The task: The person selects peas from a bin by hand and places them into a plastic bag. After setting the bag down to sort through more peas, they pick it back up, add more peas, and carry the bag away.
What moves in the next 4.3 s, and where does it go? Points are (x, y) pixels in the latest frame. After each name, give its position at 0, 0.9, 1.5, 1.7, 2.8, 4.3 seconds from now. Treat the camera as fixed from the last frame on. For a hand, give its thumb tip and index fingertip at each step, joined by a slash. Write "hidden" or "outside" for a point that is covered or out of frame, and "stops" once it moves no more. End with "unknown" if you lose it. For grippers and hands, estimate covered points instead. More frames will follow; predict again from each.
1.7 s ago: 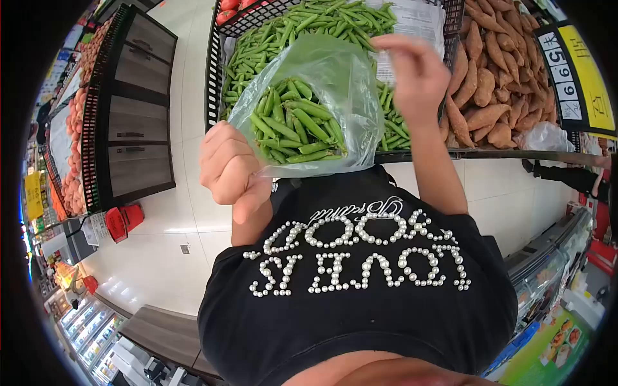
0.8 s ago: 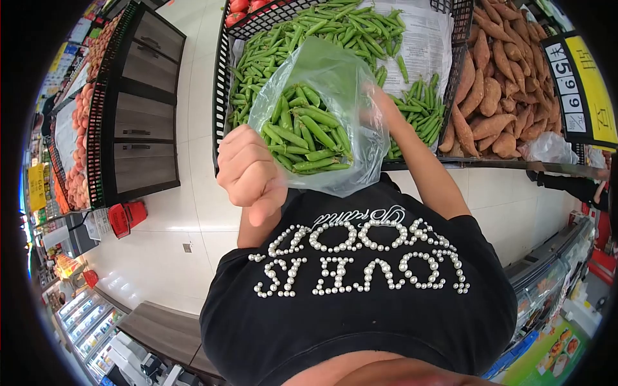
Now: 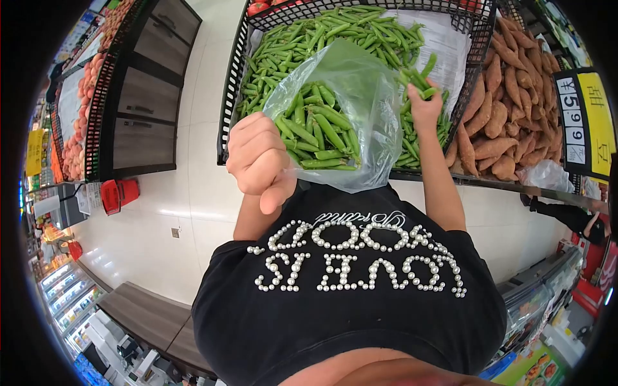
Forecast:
handful of pea pods: (420, 79) (319, 151) hidden hidden hidden hidden
left hand: (270, 220)/(278, 156) (270, 209)/(271, 153) (246, 220)/(263, 158) (250, 223)/(265, 160) (256, 221)/(272, 162) (260, 217)/(275, 158)
right hand: (408, 86)/(422, 79) (323, 166)/(311, 147) (403, 92)/(406, 78) (395, 127)/(407, 108) (398, 150)/(398, 124) (422, 103)/(431, 94)

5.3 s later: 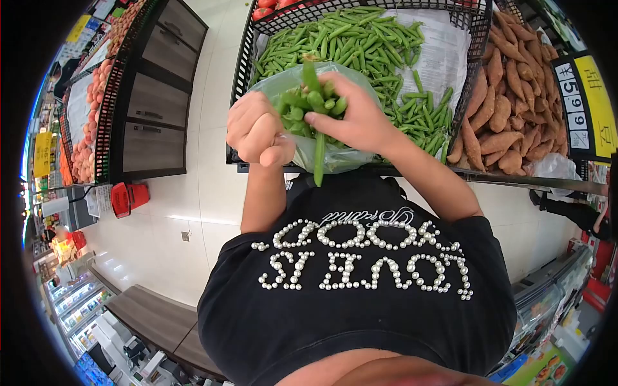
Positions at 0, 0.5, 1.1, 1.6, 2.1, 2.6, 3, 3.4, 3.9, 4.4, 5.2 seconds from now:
clear plastic bag: (317, 121) (319, 114) (344, 108) (338, 115) (337, 117) (339, 114) (326, 116) (340, 108) (329, 105) (319, 100) (335, 107)
handful of pea pods: hidden hidden hidden hidden hidden hidden (429, 92) (449, 47) (295, 116) hidden hidden
left hand: (269, 164)/(275, 126) (257, 174)/(269, 129) (260, 196)/(275, 145) (256, 198)/(274, 146) (255, 199)/(275, 145) (259, 197)/(279, 143) (260, 184)/(271, 140) (268, 180)/(277, 134) (265, 169)/(272, 129) (258, 187)/(264, 142) (278, 128)/(262, 89)
right hand: (309, 120)/(308, 90) (324, 127)/(319, 97) (394, 135)/(400, 130) (396, 128)/(408, 107) (398, 133)/(406, 113) (401, 134)/(404, 115) (420, 94)/(430, 83) (439, 43)/(473, 20) (319, 156)/(300, 138) (330, 110)/(327, 92) (396, 138)/(401, 102)

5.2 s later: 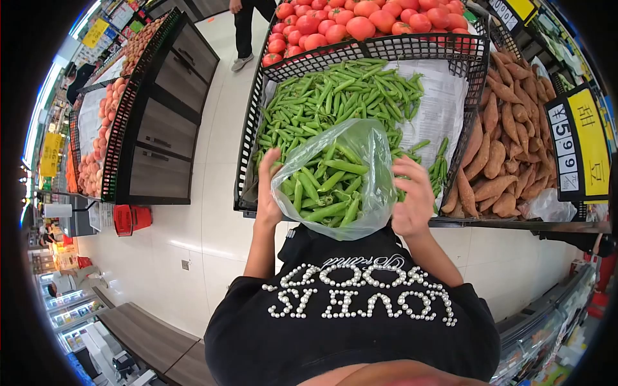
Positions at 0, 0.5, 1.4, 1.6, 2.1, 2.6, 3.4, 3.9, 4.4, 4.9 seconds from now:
clear plastic bag: (336, 179) (344, 168) (361, 140) (369, 142) (386, 118) (382, 125) (441, 101) (431, 87) (461, 78) (494, 114)
left hand: (285, 194)/(270, 152) (305, 184)/(294, 152) (327, 172)/(312, 145) (335, 166)/(325, 131) (343, 74)/(348, 70) (335, 66)/(335, 61) outside outside (394, 4)/outside (364, 232)/(366, 196)
right hand: (388, 211)/(394, 178) (352, 217)/(361, 180) (364, 190)/(375, 170) (386, 180)/(384, 168) (418, 150)/(418, 135) (427, 134)/(431, 135) (555, 67)/(547, 65) (525, 32)/(522, 32) outside/(520, 4) (550, 37)/(540, 27)

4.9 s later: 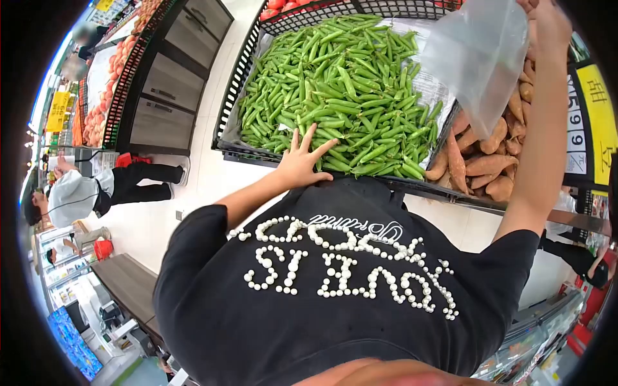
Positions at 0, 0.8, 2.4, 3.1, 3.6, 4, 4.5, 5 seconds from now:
clear plastic bag: (478, 58) (432, 15) (464, 27) (448, 46) (434, 8) outside (410, 20) (316, 76)
left hand: (330, 180)/(336, 142) (343, 157)/(345, 138) (390, 61)/(390, 50) (415, 3)/(434, 13) unknown

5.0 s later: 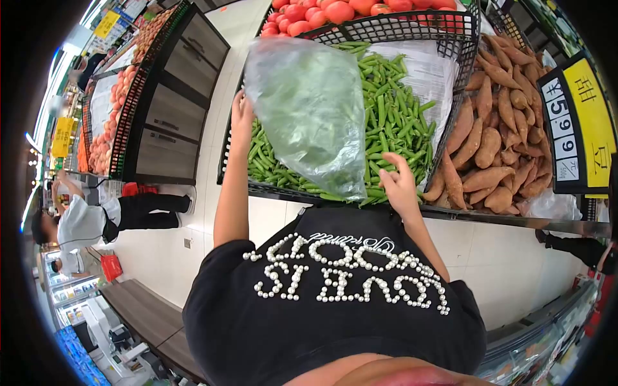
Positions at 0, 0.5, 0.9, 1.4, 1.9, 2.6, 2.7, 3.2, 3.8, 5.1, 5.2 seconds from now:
clear plastic bag: (311, 111) (289, 94) (280, 106) (298, 153) (248, 127) (279, 132) (271, 127) (221, 127) (222, 134) (280, 123) (290, 123)
left hand: (245, 101)/(246, 93) (225, 57)/(225, 52) (309, 175)/(309, 164) (346, 175)/(342, 159) (229, 133)/(236, 129) (274, 135)/(273, 129) (263, 132)/(261, 127) (211, 132)/(204, 128) (187, 147)/(189, 138) (312, 119)/(312, 110) (331, 131)/(324, 112)
right hand: (380, 174)/(384, 156) (367, 166)/(372, 148) (373, 163)/(369, 152) (348, 180)/(346, 172) (352, 166)/(355, 144) (331, 135)/(330, 121) (308, 153)/(306, 135) (342, 120)/(342, 104) (312, 147)/(306, 133) (338, 133)/(342, 119) (331, 148)/(334, 135)

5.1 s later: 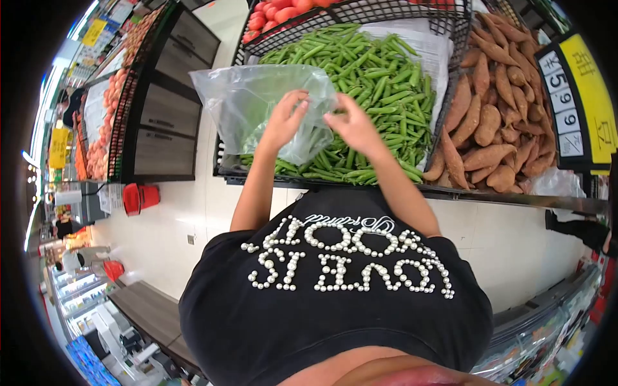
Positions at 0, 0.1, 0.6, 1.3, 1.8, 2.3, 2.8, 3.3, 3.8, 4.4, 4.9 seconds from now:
clear plastic bag: (270, 108) (281, 107) (281, 110) (277, 108) (291, 110) (298, 110) (306, 108) (305, 113) stops
few pea pods: hidden hidden hidden hidden (376, 94) (349, 119) hidden hidden hidden hidden hidden
handful of pea pods: hidden hidden hidden hidden hidden hidden hidden hidden hidden (399, 86) (381, 98)
left hand: (303, 101)/(302, 92) (323, 112)/(315, 94) (303, 132)/(301, 123) (300, 114)/(301, 107) (296, 106)/(294, 102) (310, 107)/(310, 107) (297, 105)/(299, 100) (268, 93)/(272, 90) (276, 96)/(281, 93) (283, 99)/(287, 97) (294, 99)/(297, 96)
right hand: (330, 114)/(334, 100) (324, 130)/(327, 117) (342, 130)/(343, 113) (349, 138)/(354, 129) (367, 96)/(375, 97) (340, 109)/(340, 117) (286, 88)/(281, 82) (370, 73)/(376, 56) (379, 92)/(388, 73) (394, 92)/(394, 76) (389, 90)/(378, 75)

